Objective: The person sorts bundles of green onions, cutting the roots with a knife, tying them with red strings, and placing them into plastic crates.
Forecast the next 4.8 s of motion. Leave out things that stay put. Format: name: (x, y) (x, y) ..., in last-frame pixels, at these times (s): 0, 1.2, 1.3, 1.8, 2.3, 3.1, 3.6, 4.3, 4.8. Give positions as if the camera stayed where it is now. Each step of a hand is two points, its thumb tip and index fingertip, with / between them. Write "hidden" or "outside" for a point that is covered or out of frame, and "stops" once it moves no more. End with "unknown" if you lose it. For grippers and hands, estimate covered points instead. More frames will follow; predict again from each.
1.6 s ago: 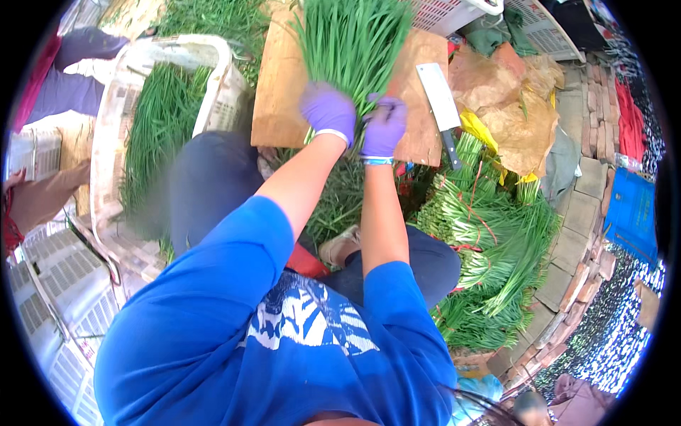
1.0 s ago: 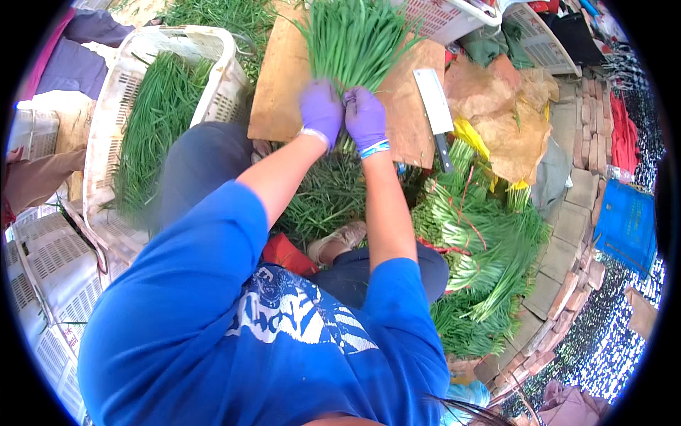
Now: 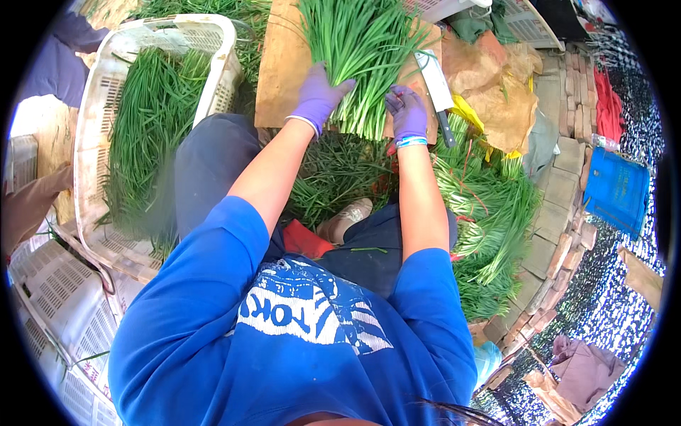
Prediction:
few loose green onion stalks: hidden hidden hidden hidden hidden hidden hidden (356, 125) (344, 131)
right hand: (405, 92)/(401, 89) (391, 75)/(388, 79) (401, 77)/(395, 78) (371, 95)/(387, 86) (351, 97)/(396, 73) (357, 101)/(393, 78) (360, 87)/(365, 80) (397, 120)/(396, 103) (329, 141)/(348, 158)

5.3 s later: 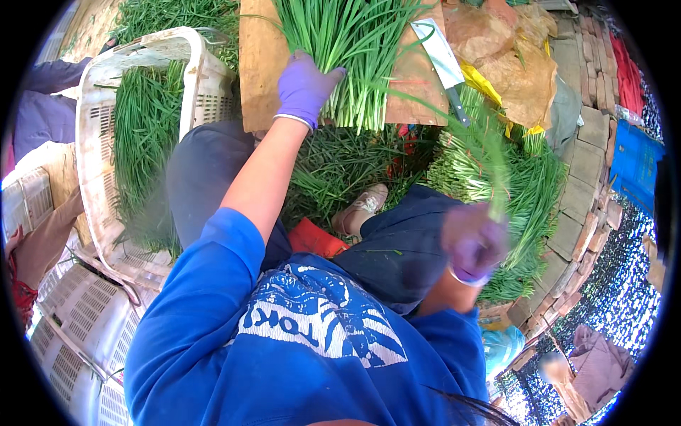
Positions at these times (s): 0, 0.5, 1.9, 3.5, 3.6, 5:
few loose green onion stalks: (487, 149) (479, 265) hidden hidden hidden hidden
right hand: (494, 225)/(474, 246) (512, 245)/(510, 252) (359, 78)/(356, 76) (354, 108)/(357, 103) (355, 115)/(359, 109) (398, 107)/(409, 96)

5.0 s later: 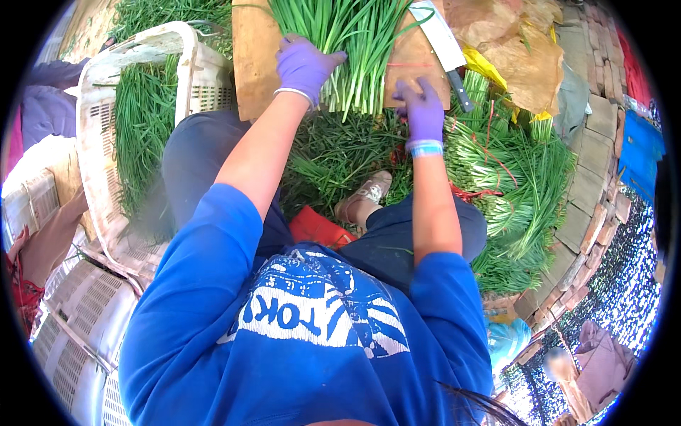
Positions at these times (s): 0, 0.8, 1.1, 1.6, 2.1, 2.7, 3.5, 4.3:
large bunch of green onions: (340, 32) (335, 17) (329, 3) (323, 9) (330, 7) (329, 8) stops
red string: (406, 65) (364, 26) (331, 33) (288, 46) (300, 43) (290, 45) (291, 44) (289, 38)
left hand: (341, 57)/(292, 39) (302, 39)/(307, 43) (310, 37)/(309, 36) (295, 47)/(285, 36) (318, 49)/(310, 35) (308, 47)/(302, 34) (307, 47)/(303, 35) (302, 42)/(296, 25)
right hand: (401, 93)/(412, 81) (382, 31)/(376, 30) (314, 26)/(311, 27) (303, 38)/(309, 40) (319, 33)/(326, 34) (310, 41)/(314, 39) (310, 39)/(317, 37) (304, 36)/(309, 36)

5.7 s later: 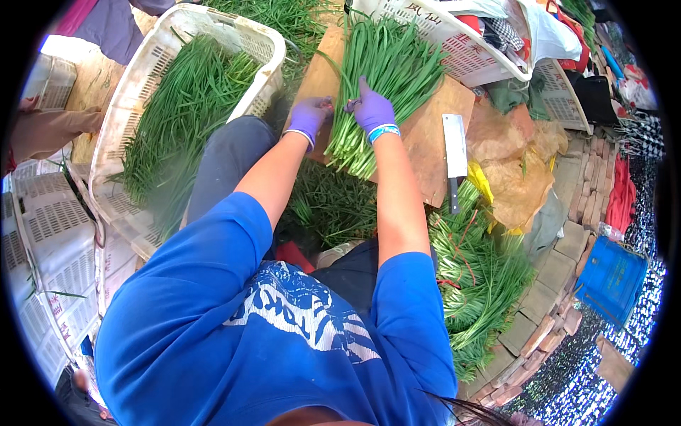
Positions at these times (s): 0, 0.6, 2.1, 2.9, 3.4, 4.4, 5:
large bunch of green onions: (381, 83) (382, 83) (380, 76) (380, 120) (421, 100) (422, 118) (419, 117)
red string: (340, 104) (344, 105) (356, 90) (350, 160) (373, 144) (390, 133) (387, 131)
left hand: (331, 112)/(330, 104) (343, 108)/(346, 104) (355, 83)/(358, 89) (380, 136)/(376, 114) (393, 115)/(398, 87) (364, 110)/(351, 65) (378, 143)/(363, 100)
right hand: (352, 103)/(365, 80) (350, 105)/(359, 81) (341, 110)/(399, 106) (388, 127)/(388, 125) (407, 121)/(407, 109) (449, 166)/(455, 154) (378, 165)/(380, 158)

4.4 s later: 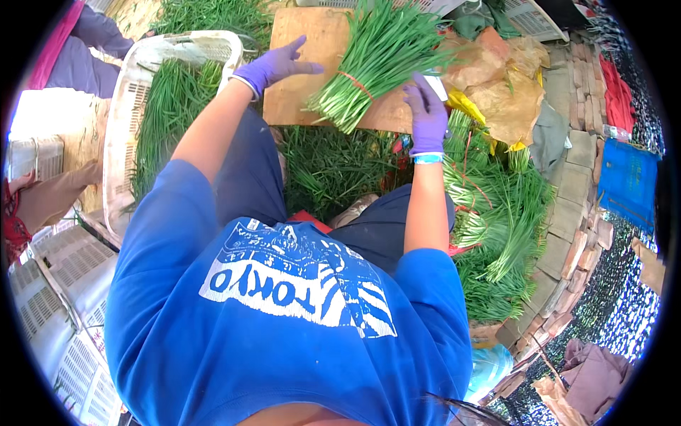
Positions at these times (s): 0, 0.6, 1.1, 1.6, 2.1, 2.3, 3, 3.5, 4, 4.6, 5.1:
large bunch of green onions: (378, 59) (378, 61) (376, 63) (378, 60) (377, 61) (391, 74) (352, 59) (337, 67) (312, 70) stops
cleaver with black handle: (434, 87) (434, 87) (434, 87) (434, 87) (434, 87) (434, 87) (438, 82) (474, 109) (436, 83) (433, 95) (420, 89)
red string: (354, 82) (354, 83) (349, 86) (350, 85) (356, 94) (364, 104) (341, 91) (361, 74) (361, 100) (360, 124) (360, 123)
left hand: (321, 69)/(300, 37) (347, 95)/(323, 64) (344, 91)/(328, 77) (358, 102)/(327, 63) (356, 100)/(336, 70) (358, 101)/(343, 71) (346, 108)/(361, 101) (366, 149)/(374, 125) (375, 97)/(382, 65) (378, 95)/(378, 76) (381, 91)/(375, 74)
right hand: (419, 93)/(422, 81) (356, 115)/(356, 109) (343, 123)/(343, 124) (325, 177)/(314, 160) (363, 92)/(358, 103) (379, 104)/(370, 122) (438, 102)/(451, 96) (443, 130)/(445, 127) (417, 122)/(427, 113) (418, 122)/(415, 125) (412, 116)/(409, 123)

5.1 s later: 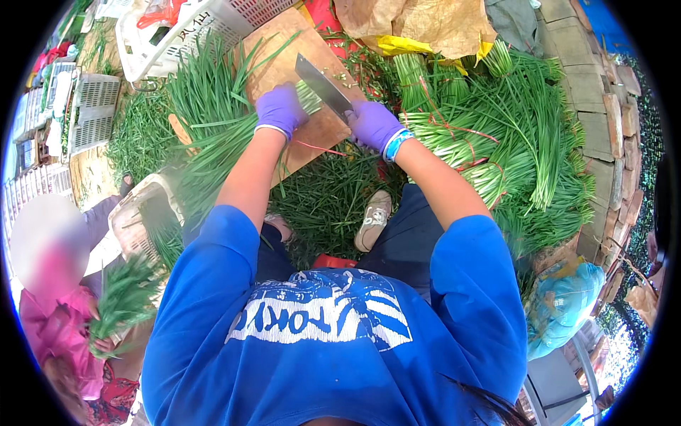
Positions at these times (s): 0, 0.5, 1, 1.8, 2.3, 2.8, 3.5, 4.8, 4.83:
large bunch of green onions: (236, 136) (234, 136) (226, 130) (231, 137) (229, 132) (269, 248) (384, 275) (431, 284) (445, 295)
cleaver with black handle: (325, 91) (306, 82) (329, 73) (310, 85) (306, 81) (325, 108) (325, 108) hidden hidden
red string: (315, 147) (306, 144) (303, 152) (307, 150) (306, 148) (303, 308) (412, 281) (392, 310) (417, 309)
left hand: (307, 108)/(290, 96) (305, 113)/(293, 94) (297, 118)/(284, 95) (302, 110)/(287, 94) (305, 117)/(287, 92) (313, 315)/(250, 267) (406, 291)/(424, 230) (443, 342)/(486, 308) (462, 353)/(518, 323)
right hand: (348, 113)/(353, 119) (327, 116)/(330, 117) (338, 102)/(337, 113) (322, 115)/(324, 114) (321, 112)/(320, 114) (290, 283)/(278, 206) (462, 305)/(498, 293) (427, 327)/(454, 287) (431, 323)/(446, 273)

